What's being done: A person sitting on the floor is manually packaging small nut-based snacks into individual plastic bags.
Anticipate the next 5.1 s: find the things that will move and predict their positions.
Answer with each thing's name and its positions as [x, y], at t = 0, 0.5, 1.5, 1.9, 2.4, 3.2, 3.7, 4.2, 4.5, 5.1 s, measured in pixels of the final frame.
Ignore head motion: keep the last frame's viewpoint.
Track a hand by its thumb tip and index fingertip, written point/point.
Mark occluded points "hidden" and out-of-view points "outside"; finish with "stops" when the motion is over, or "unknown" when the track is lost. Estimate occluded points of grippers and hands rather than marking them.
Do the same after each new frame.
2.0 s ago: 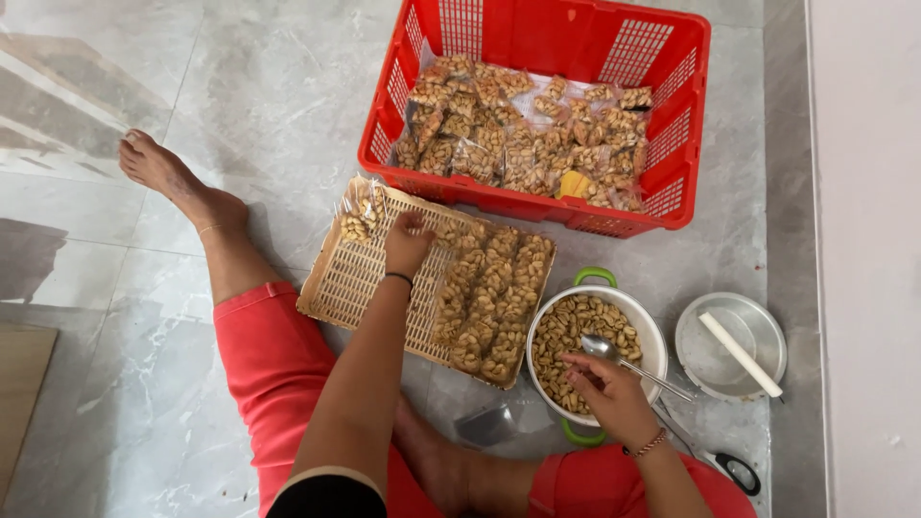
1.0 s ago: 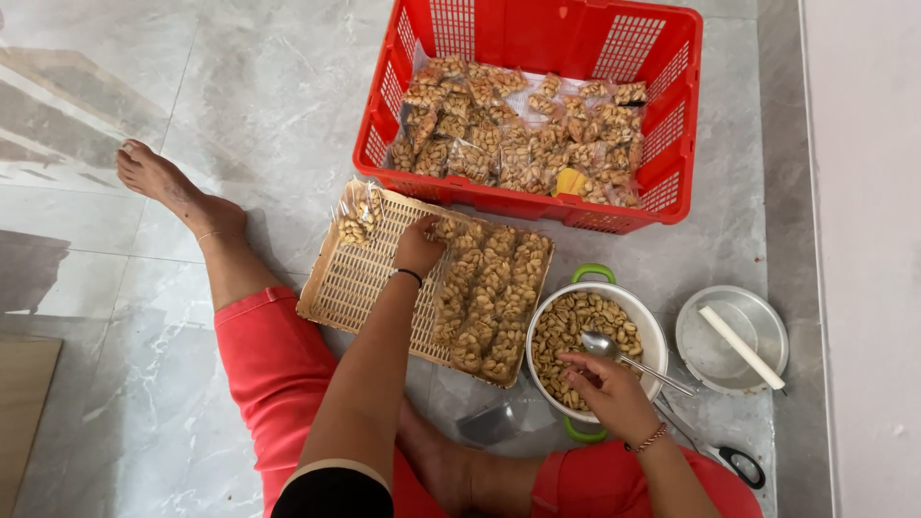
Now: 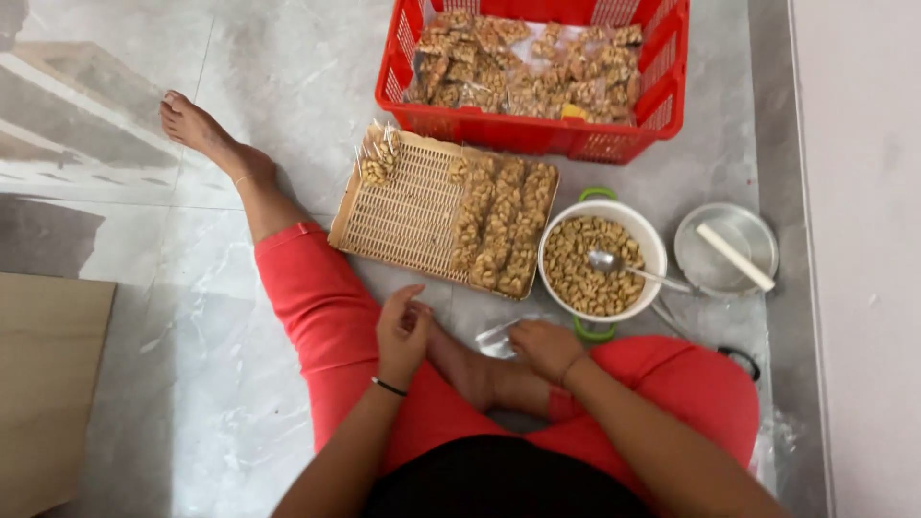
small clear plastic bag: hidden [499, 340] [498, 321] [502, 303] [529, 297] [516, 294] [530, 293] [543, 288] [543, 269] [539, 285]
left hand: [424, 307]/[422, 282] [433, 308]/[434, 293] [479, 311]/[480, 307] [482, 296]/[481, 295] [530, 298]/[520, 309] [510, 287]/[502, 306] [523, 279]/[511, 298] [545, 271]/[524, 277] [557, 282]/[545, 258] [543, 301]/[537, 267]
right hand: [512, 348]/[513, 338] [515, 344]/[516, 341] [522, 306]/[517, 306] [527, 290]/[533, 285] [531, 287]/[532, 291] [512, 301]/[514, 277] [535, 293]/[531, 290] [541, 288]/[535, 284] [557, 272]/[541, 266] [545, 283]/[535, 270]

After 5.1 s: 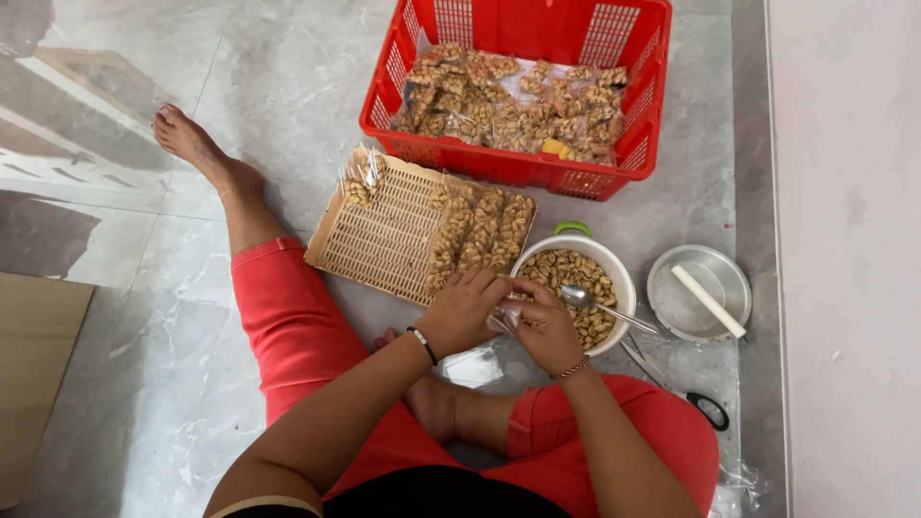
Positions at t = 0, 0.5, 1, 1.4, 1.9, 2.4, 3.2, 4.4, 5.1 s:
small clear plastic bag: [504, 312] [502, 310] [482, 311] [484, 319] [492, 320] [501, 323] [481, 325] [521, 317] [516, 317]
left hand: [508, 329]/[504, 294] [503, 334]/[505, 298] [496, 338]/[492, 297] [499, 344]/[495, 296] [505, 345]/[505, 305] [511, 344]/[509, 313] [497, 351]/[495, 307] [523, 319]/[513, 315] [508, 314]/[499, 318]
right hand: [509, 311]/[500, 297] [509, 316]/[500, 307] [612, 360]/[725, 357] [501, 350]/[501, 318] [507, 332]/[491, 326] [509, 336]/[503, 321] [621, 297]/[620, 293] [520, 327]/[528, 336] [525, 324]/[520, 328]

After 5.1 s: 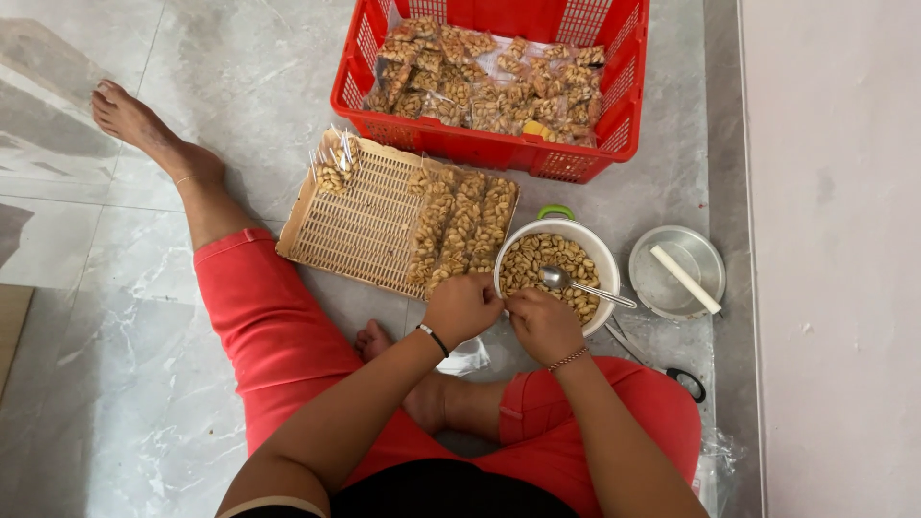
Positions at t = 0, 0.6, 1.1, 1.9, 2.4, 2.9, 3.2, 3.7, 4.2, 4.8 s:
left hand: [495, 301]/[486, 305] [508, 315]/[511, 279] [501, 319]/[504, 279] [498, 322]/[498, 276] [500, 321]/[507, 280] [498, 314]/[500, 294] [496, 308]/[495, 307] [513, 302]/[504, 293] [503, 296]/[506, 282] [514, 319]/[525, 275]
right hand: [512, 310]/[508, 315] [507, 308]/[504, 299] [515, 305]/[502, 304] [532, 302]/[522, 297] [524, 303]/[510, 301] [520, 302]/[511, 299] [511, 314]/[507, 310] [513, 302]/[522, 313] [515, 305]/[512, 300] [515, 306]/[516, 301]

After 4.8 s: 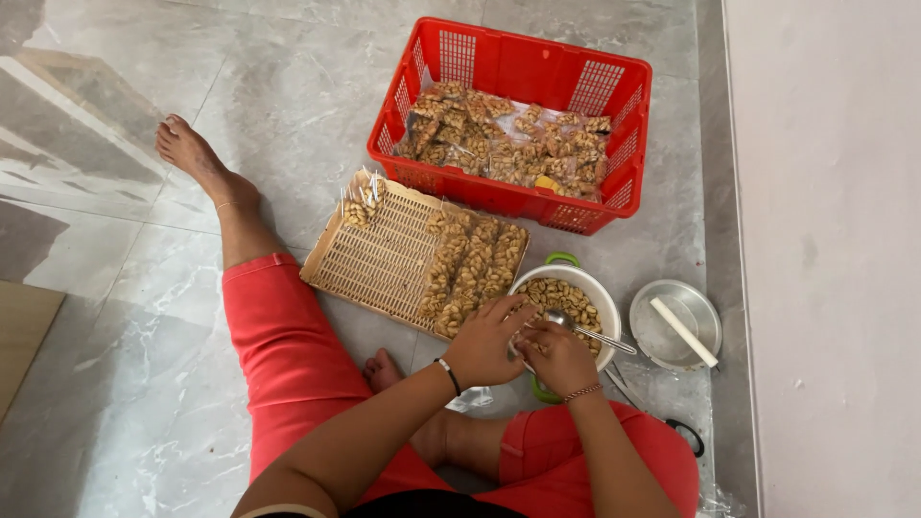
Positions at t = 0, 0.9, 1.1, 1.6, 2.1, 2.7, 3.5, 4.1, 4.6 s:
left hand: [523, 353]/[536, 312] [526, 355]/[534, 320] [527, 353]/[529, 315] [527, 353]/[529, 320] [530, 339]/[521, 329] [518, 335]/[523, 324] [521, 343]/[532, 333] [531, 349]/[544, 312] [527, 349]/[539, 313]

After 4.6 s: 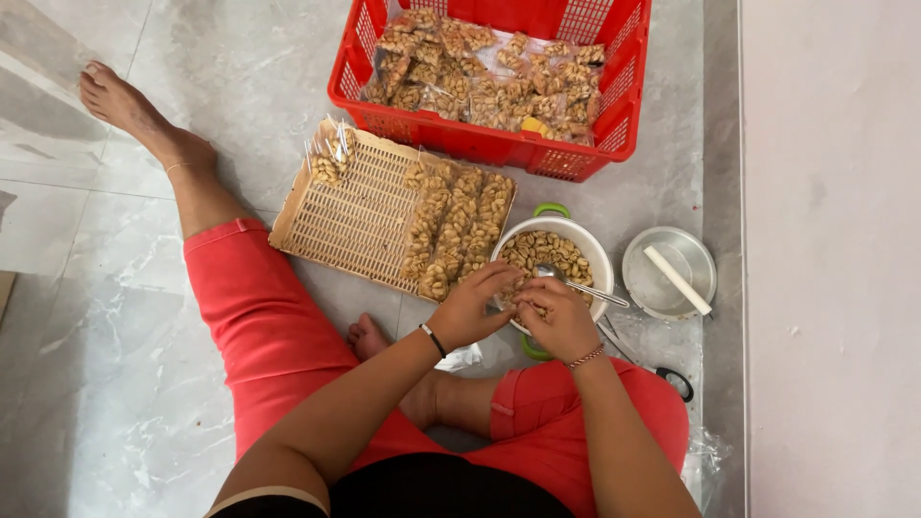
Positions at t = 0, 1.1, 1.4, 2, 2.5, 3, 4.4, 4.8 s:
metal spoon: [577, 286] [574, 271] [565, 276] [570, 281] [629, 278] [610, 276] [590, 284] [632, 267]
small clear plastic bag: [508, 298] [471, 294] [475, 291] [507, 284] [536, 277] [543, 284] [520, 278] [540, 276]
left hand: [512, 310]/[524, 272] [483, 310]/[489, 270] [488, 309]/[496, 268] [508, 301]/[517, 259] [537, 295]/[542, 254] [547, 298]/[555, 260] [523, 287]/[527, 254] [540, 289]/[543, 256]
right hand: [521, 306]/[513, 301] [606, 266]/[591, 266] [596, 267]/[579, 273] [617, 272]/[600, 278] [700, 272]/[673, 276] [665, 263]/[638, 270] [639, 280]/[621, 285] [702, 263]/[676, 267]

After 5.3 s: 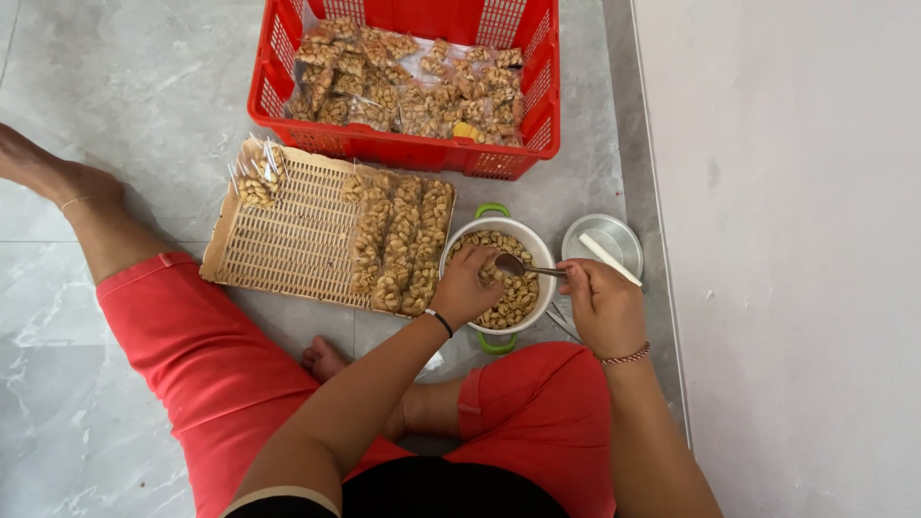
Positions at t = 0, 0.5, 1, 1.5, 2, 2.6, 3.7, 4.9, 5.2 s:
metal spoon: [541, 270] [537, 295] [557, 312] [557, 312] [557, 312] [533, 282] [556, 260] [548, 279] [546, 282]
small clear plastic bag: [492, 273] [477, 272] [487, 275] [478, 284] [477, 300] [447, 289] [466, 272] [490, 284] [492, 283]
left hand: [494, 282]/[496, 251] [473, 281]/[494, 260] [487, 279]/[485, 265] [490, 299]/[491, 271] [492, 316]/[500, 292] [463, 301]/[463, 275] [476, 288]/[474, 263] [497, 295]/[501, 277] [497, 297]/[502, 276]
right hand: [580, 263]/[564, 268] [561, 277]/[564, 272] [494, 289]/[499, 268] [498, 293]/[512, 254] [485, 304]/[487, 304] [549, 284]/[558, 281] [613, 260]/[603, 258] [594, 270]/[580, 270] [592, 272]/[580, 272]

